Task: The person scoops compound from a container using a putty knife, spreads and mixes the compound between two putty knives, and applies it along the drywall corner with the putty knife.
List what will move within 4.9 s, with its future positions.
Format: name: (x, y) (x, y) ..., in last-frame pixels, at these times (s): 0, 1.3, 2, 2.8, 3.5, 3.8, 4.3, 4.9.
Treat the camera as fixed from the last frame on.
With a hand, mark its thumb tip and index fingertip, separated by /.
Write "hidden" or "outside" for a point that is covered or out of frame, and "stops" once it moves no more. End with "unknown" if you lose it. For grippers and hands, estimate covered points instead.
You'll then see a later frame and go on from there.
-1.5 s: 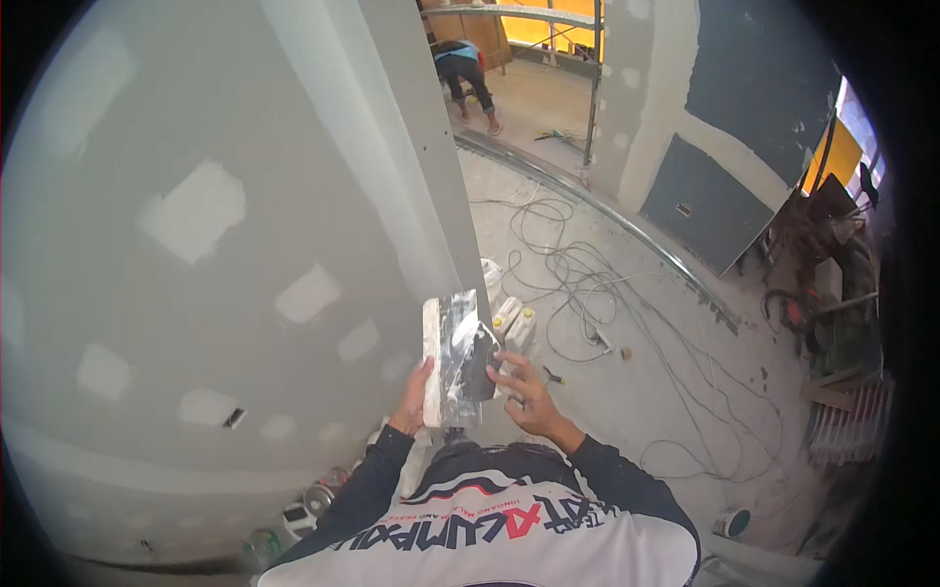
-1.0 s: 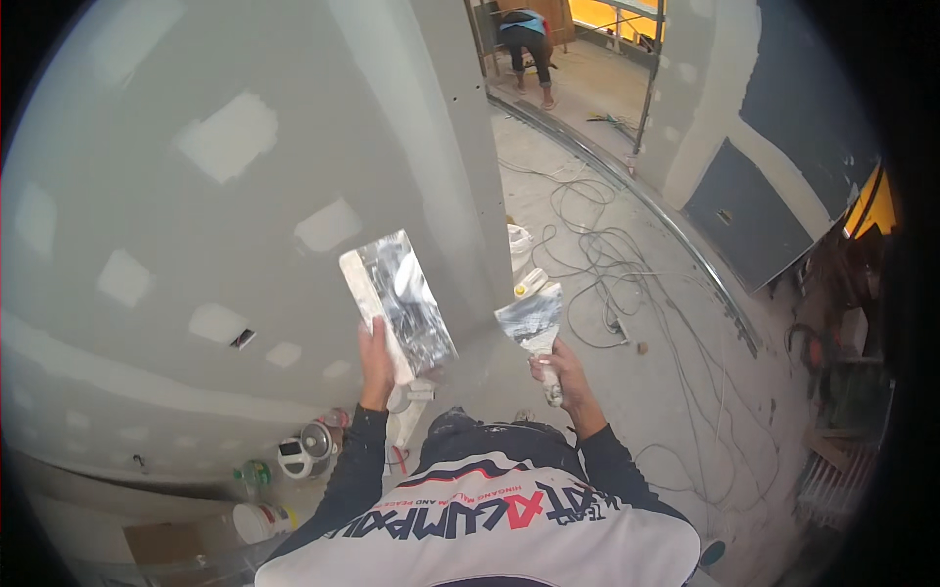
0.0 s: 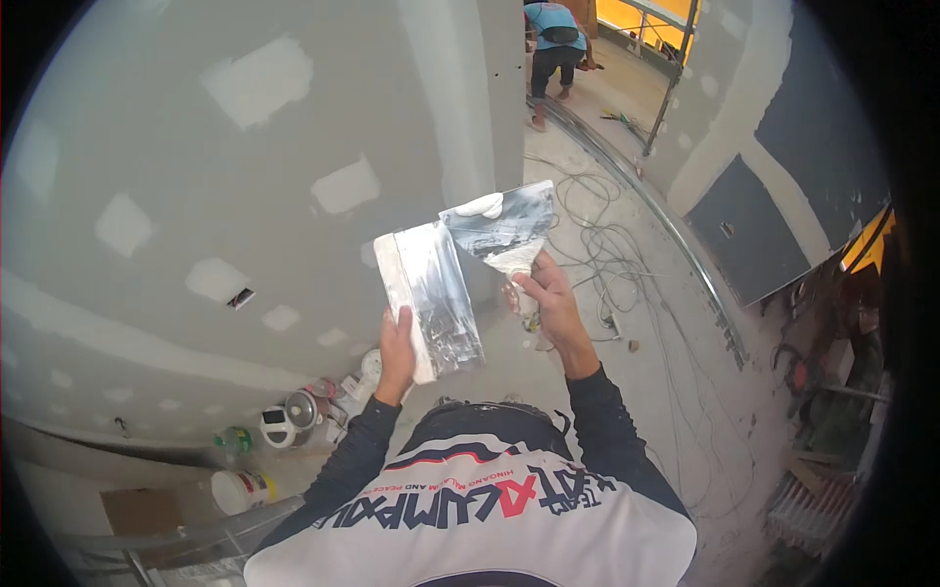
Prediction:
wide rectangular taping knife with white grip: (429, 301) (462, 353) (458, 350) (451, 315) (403, 309) (404, 310) (407, 309) (426, 309)
flared putty knife with handle: (507, 244) (519, 338) (505, 349) (479, 312) (495, 313) (497, 311) (494, 309) (506, 296)
left hand: (405, 309)/(406, 297) (449, 355)/(457, 355) (446, 356)/(452, 357) (445, 328)/(443, 319) (405, 324)/(401, 317) (405, 326)/(398, 318) (406, 325)/(399, 317) (420, 320)/(416, 311)
right hand: (517, 275)/(510, 262) (517, 346)/(518, 340) (505, 355)/(507, 349) (480, 322)/(482, 311) (491, 315)/(492, 309) (491, 314)/(491, 309) (491, 308)/(489, 305) (510, 297)/(504, 291)

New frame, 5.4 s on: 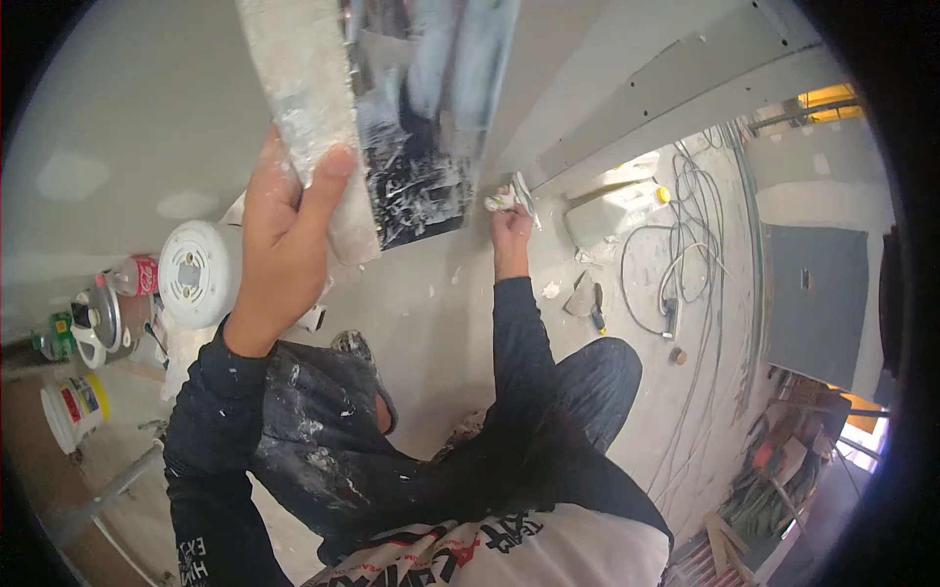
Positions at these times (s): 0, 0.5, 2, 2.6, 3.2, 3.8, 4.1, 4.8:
wide rectangular taping knife with white grip: (385, 103) (338, 105) (359, 98) (370, 104) (367, 112) (387, 224) (295, 378) hidden
flared putty knife with handle: (514, 198) (507, 196) (504, 188) (514, 191) (509, 177) (580, 151) (738, 246) hidden
left hand: (336, 151)/(333, 107) (293, 157)/(292, 117) (311, 158)/(304, 122) (322, 168)/(313, 126) (321, 171)/(306, 125) (350, 262)/(343, 237) (269, 407)/(261, 359) unknown
right hand: (517, 199)/(515, 185) (504, 195)/(502, 186) (507, 190)/(505, 179) (512, 193)/(514, 177) (514, 182)/(512, 171) (581, 162)/(577, 145) (759, 274)/(734, 223) unknown

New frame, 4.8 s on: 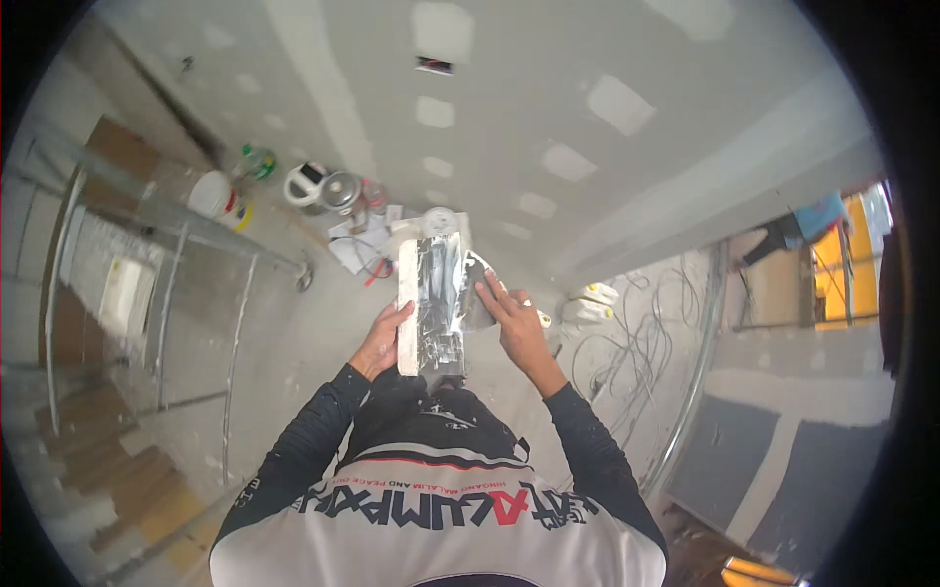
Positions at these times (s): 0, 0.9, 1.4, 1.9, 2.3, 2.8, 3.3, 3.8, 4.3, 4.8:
wide rectangular taping knife with white grip: (432, 304) (191, 406) (187, 387) (183, 369) (177, 327) (167, 328) (159, 331) (136, 336) (120, 320) (139, 325)
flared putty knife with handle: (491, 293) (147, 289) (136, 271) (147, 274) (151, 283) (148, 291) (126, 268) (110, 260) (111, 310) (140, 315)
left hand: (408, 301)/(422, 298) (188, 423)/(195, 407) (186, 403)/(190, 391) (183, 382)/(186, 372) (180, 331)/(180, 331) (171, 326)/(175, 331) (163, 332)/(164, 340) (131, 347)/(136, 340) (112, 332)/(119, 314) (129, 334)/(138, 319)
right hand: (506, 315)/(479, 284) (165, 293)/(149, 289) (138, 267)/(138, 271) (146, 271)/(150, 276) (145, 274)/(145, 275) (135, 279)/(136, 281) (123, 250)/(122, 256) (115, 253)/(107, 251) (128, 289)/(107, 308) (162, 310)/(136, 320)

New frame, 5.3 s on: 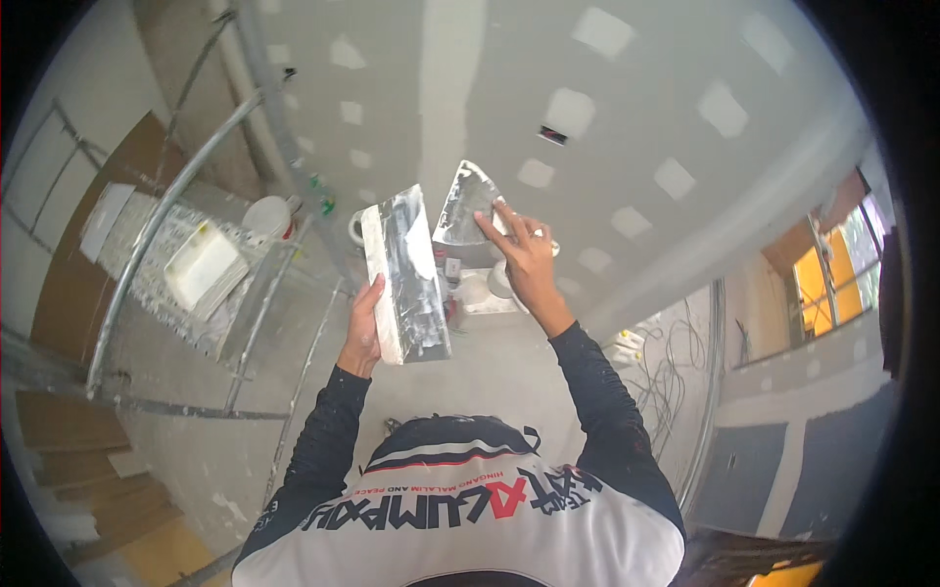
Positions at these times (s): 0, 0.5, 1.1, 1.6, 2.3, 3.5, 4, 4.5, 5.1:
wide rectangular taping knife with white grip: (405, 276) (555, 280) (578, 275) (560, 226) (567, 272) (638, 306) (618, 302) (614, 227) (621, 209)
flared putty knife with handle: (480, 213) (641, 273) (668, 302) (613, 346) (646, 304) (669, 316) (656, 319) (657, 302) (663, 244)
left hand: (380, 275)/(399, 269) (537, 272)/(553, 273) (567, 264)/(579, 270) (542, 218)/(545, 223) (564, 255)/(569, 261) (638, 285)/(644, 299) (614, 284)/(617, 295) (603, 213)/(603, 219) (608, 194)/(610, 202)
right hand: (509, 245)/(480, 219) (629, 295)/(637, 271) (665, 324)/(662, 309) (616, 364)/(611, 352) (643, 329)/(646, 320) (675, 344)/(678, 318) (661, 347)/(664, 323) (662, 315)/(659, 308) (667, 258)/(664, 250)

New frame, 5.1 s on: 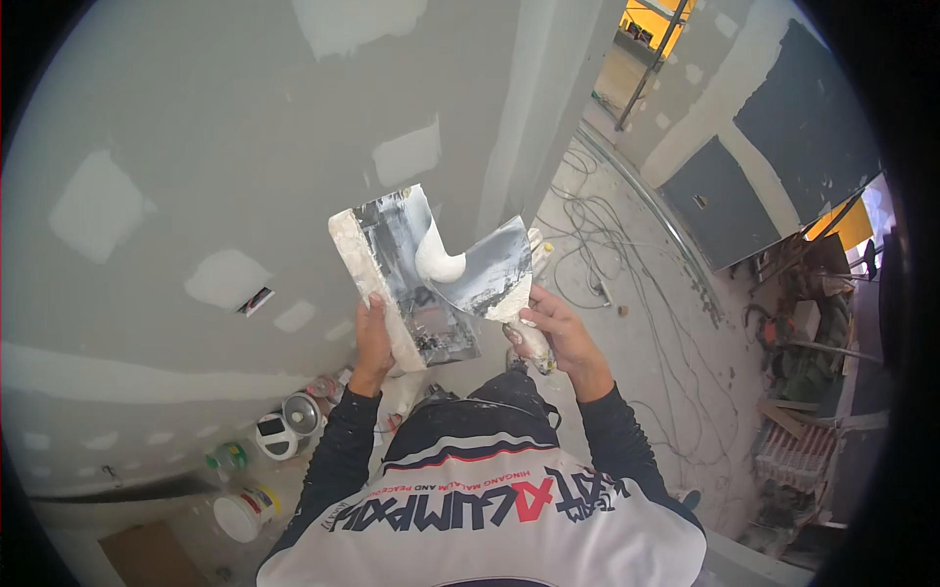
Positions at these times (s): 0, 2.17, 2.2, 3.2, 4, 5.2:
wide rectangular taping knife with white grip: (401, 277) (417, 400) (418, 401) (406, 393) (404, 329) (430, 208)
flared putty knife with handle: (496, 289) (494, 284) (498, 284) (501, 261) (523, 240) (505, 285)
left hand: (370, 293)/(381, 280) (399, 392)/(411, 397) (398, 393)/(410, 398) (389, 384)/(397, 388) (388, 324)/(403, 324) (411, 228)/(415, 223)
right hand: (522, 312)/(504, 289) (491, 286)/(490, 280) (492, 285)/(491, 279) (508, 263)/(505, 260) (532, 249)/(524, 235) (513, 306)/(506, 293)

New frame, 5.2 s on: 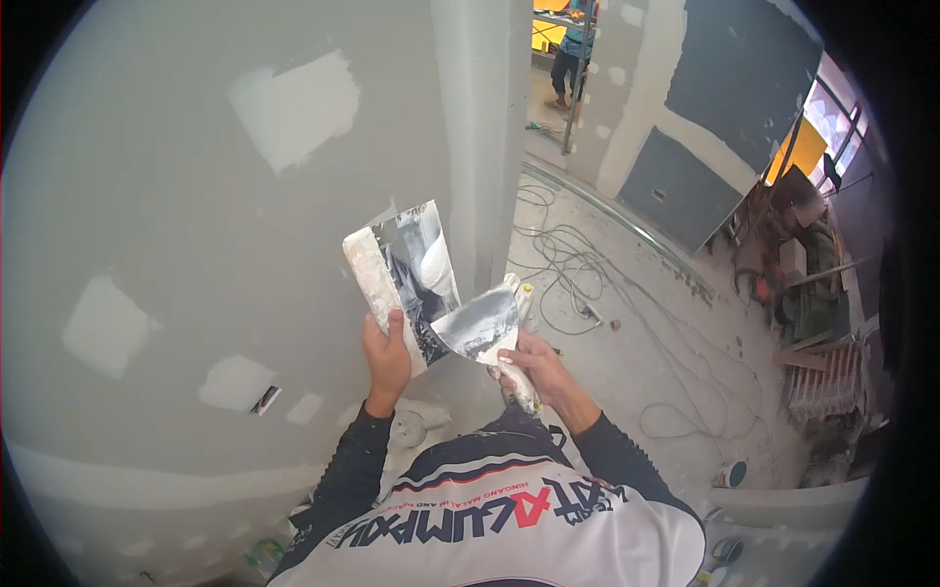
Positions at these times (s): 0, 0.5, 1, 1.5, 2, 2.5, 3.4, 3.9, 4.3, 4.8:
wide rectangular taping knife with white grip: (405, 285) (413, 320) (425, 338) (405, 319) (417, 330) (407, 417) (426, 470) (438, 468) (437, 466) (437, 475)
flared putty knife with handle: (491, 336) (478, 304) (466, 325) (522, 344) (506, 326) (506, 295) (478, 321) (481, 302) (489, 289) (485, 327)
left hand: (393, 307)/(396, 301) (414, 341)/(407, 330) (396, 330)/(422, 328) (377, 329)/(392, 320) (385, 343)/(393, 331) (377, 416)/(391, 414) (414, 472)/(421, 474) (415, 469)/(423, 471) (416, 463)/(423, 463) (413, 473)/(417, 478)
right hand: (502, 353)/(493, 343) (494, 321)/(482, 306) (510, 335)/(462, 325) (538, 355)/(527, 341) (530, 340)/(513, 327) (500, 305)/(502, 292) (473, 323)/(472, 318) (482, 306)/(479, 304) (495, 286)/(489, 286) (479, 338)/(476, 327)

